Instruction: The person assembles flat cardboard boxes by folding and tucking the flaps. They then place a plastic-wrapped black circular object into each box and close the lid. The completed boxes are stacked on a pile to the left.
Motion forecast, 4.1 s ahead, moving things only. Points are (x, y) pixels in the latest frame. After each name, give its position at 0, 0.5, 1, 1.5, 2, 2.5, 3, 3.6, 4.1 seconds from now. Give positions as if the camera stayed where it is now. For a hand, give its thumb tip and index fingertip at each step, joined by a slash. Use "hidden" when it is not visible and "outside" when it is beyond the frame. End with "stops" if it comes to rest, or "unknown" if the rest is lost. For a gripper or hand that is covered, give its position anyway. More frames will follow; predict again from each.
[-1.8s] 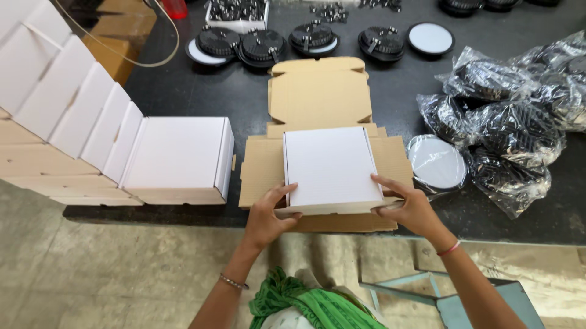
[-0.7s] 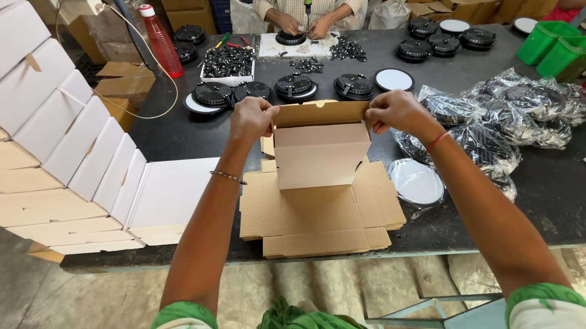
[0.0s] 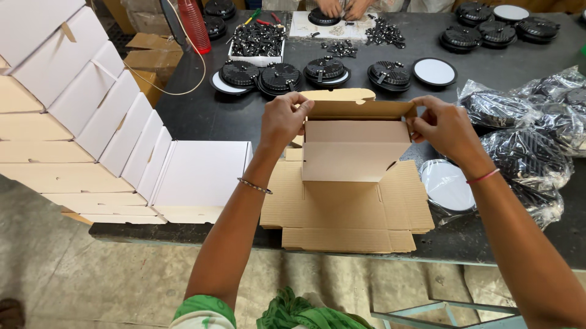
white cardboard box: (353, 146) (351, 143) (352, 145) (354, 148) (351, 147) (300, 165) (205, 164) (194, 166) (194, 166)
white cardboard box: (343, 201) (343, 201) (343, 201) (343, 201) (343, 201) (343, 201) (343, 201) (323, 175) (343, 179)
left hand: (311, 101)/(309, 106) (310, 102)/(308, 107) (309, 105)/(306, 107) (311, 143)/(306, 107) (316, 143)/(304, 127) (253, 202)/(268, 173) (158, 252)/(135, 232) (266, 237)/(250, 222) (271, 224)/(259, 216)
right hand: (413, 119)/(411, 104) (412, 119)/(410, 104) (413, 120)/(410, 105) (403, 150)/(410, 110) (404, 145)/(407, 136) (357, 154)/(344, 154) (244, 164)/(253, 156) (337, 197)/(355, 182) (437, 220)/(437, 210)

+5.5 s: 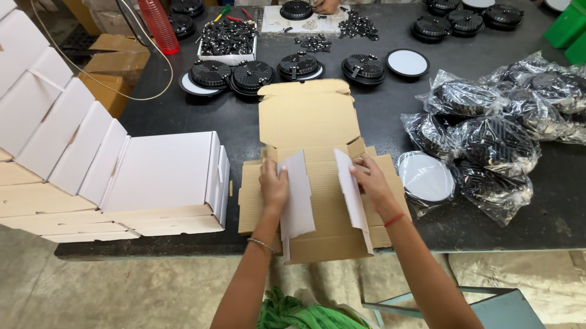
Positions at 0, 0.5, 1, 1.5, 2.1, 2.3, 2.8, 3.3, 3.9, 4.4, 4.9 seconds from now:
left hand: (285, 168)/(273, 154) (286, 153)/(288, 166) (241, 211)/(253, 210) (302, 253)/(300, 231) (257, 165)/(261, 159) (267, 142)/(279, 145) (270, 159)/(273, 159) (303, 173)/(273, 161) (279, 189)/(274, 180) (334, 203)/(313, 160) (365, 203)/(354, 164)
right hand: (354, 167)/(354, 160) (341, 153)/(343, 154) (415, 189)/(396, 195) (340, 267)/(339, 248) (349, 233)/(336, 226) (347, 234)/(335, 228) (343, 240)/(315, 222) (327, 244)/(320, 226) (320, 241)/(327, 225) (385, 194)/(380, 187) (372, 185)/(364, 179)

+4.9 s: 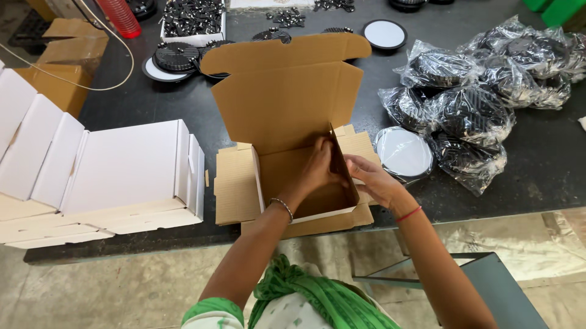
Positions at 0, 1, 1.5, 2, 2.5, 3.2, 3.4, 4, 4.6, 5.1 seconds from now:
white cardboard box: (295, 155) (293, 162) (293, 161) (293, 159) (296, 154) (297, 133) (298, 134) (305, 183) (306, 173) (293, 130)
plastic-wrapped round black light: (403, 153) (403, 153) (403, 153) (403, 153) (407, 148) (301, 173) (300, 178) hidden hidden hidden
left hand: (346, 183)/(333, 143) (324, 160)/(336, 156) (333, 158)/(333, 159) (331, 158)/(340, 154) (303, 171)/(305, 147) (240, 121)/(199, 108) (239, 103)/(218, 96) (256, 194)/(260, 181) (270, 206)/(241, 162) (247, 113)/(238, 106)
right hand: (351, 164)/(344, 159) (329, 189)/(345, 176) (340, 191)/(347, 182) (386, 186)/(393, 164) (418, 172)/(408, 156) (330, 129)/(334, 122) (341, 99)/(358, 84) (356, 179)/(341, 164) (359, 185)/(356, 145) (352, 102)/(347, 88)

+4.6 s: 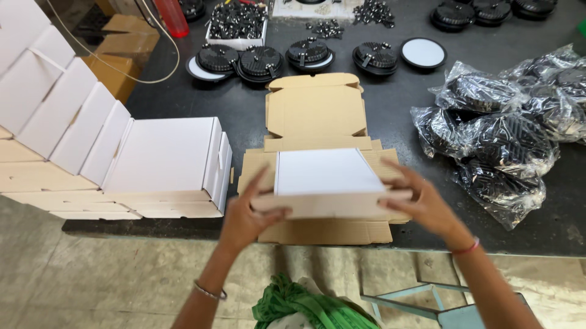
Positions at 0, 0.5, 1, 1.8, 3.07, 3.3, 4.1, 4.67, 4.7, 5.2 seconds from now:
white cardboard box: (328, 183) (321, 139) (322, 133) (322, 138) (161, 148) (163, 148) (149, 144) stops
white cardboard box: (317, 128) (317, 128) (317, 128) (317, 128) (317, 128) (317, 128) (310, 166) (326, 174) (330, 175) (354, 169)
left hand: (290, 211)/(266, 164) (278, 118)/(271, 111) (277, 84)/(274, 91) (283, 133)/(277, 111) (142, 233)/(114, 224) (162, 213)/(123, 205) (239, 224)/(224, 211) (261, 208)/(252, 199) (265, 209)/(255, 200) (277, 201)/(262, 191)
right hand: (381, 202)/(382, 161) (383, 118)/(380, 104) (378, 91)/(377, 90) (378, 132)/(381, 111) (204, 141)/(210, 122) (209, 136)/(217, 118) (305, 174)/(327, 152) (400, 210)/(407, 205) (403, 211)/(412, 205) (434, 200)/(440, 191)

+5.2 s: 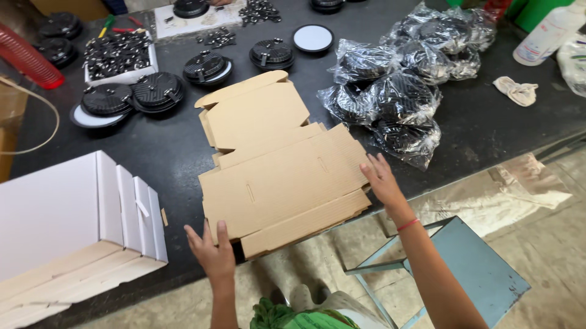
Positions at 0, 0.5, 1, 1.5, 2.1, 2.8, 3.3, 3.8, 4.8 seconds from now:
white cardboard box: (279, 167) (279, 167) (277, 163) (273, 165) (269, 165) (263, 167) (263, 168) (256, 165) (262, 155)
left hand: (223, 224)/(205, 219) (270, 214)/(256, 199) (276, 188)/(249, 177) (242, 159)/(234, 152) (236, 142)/(246, 150) (285, 257)/(276, 238) (231, 236)/(216, 217) (214, 142)/(238, 140) (255, 170)/(227, 164)
right hand: (364, 167)/(368, 157) (331, 180)/(331, 160) (317, 168)/(308, 163) (308, 139)/(309, 136) (305, 120)/(307, 138) (322, 247)/(320, 233) (310, 226)/(296, 219) (308, 215)/(297, 211) (288, 228)/(286, 215)

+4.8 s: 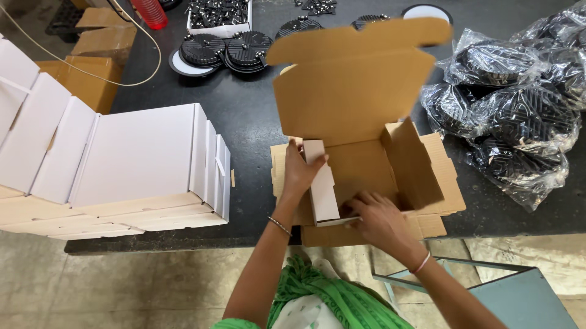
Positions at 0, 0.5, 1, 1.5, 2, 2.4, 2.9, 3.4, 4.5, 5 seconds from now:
white cardboard box: (357, 151) (346, 154) (358, 148) (353, 149) (346, 149) (344, 156) (342, 155) (346, 155) (364, 151) (364, 148)
plastic-wrapped round black light: (526, 119) (526, 119) (526, 119) (526, 119) (526, 119) (526, 119) (526, 119) (526, 119) (527, 121) (407, 155)
left hand: (326, 155)/(299, 142) (305, 167)/(297, 153) (325, 169)/(307, 137) (404, 204)/(396, 145) (377, 183)/(369, 145) (381, 157)/(398, 150) (383, 152)/(394, 155) (391, 159)/(393, 162) (368, 171)/(375, 151) (294, 158)/(291, 146)
right hand: (348, 226)/(349, 212) (344, 219)/(342, 213) (357, 217)/(357, 200) (432, 167)/(413, 160) (384, 175)/(392, 162) (380, 181)/(399, 175) (380, 184)/(402, 186) (392, 186)/(402, 182) (530, 164)/(544, 139) (432, 183)/(434, 155)

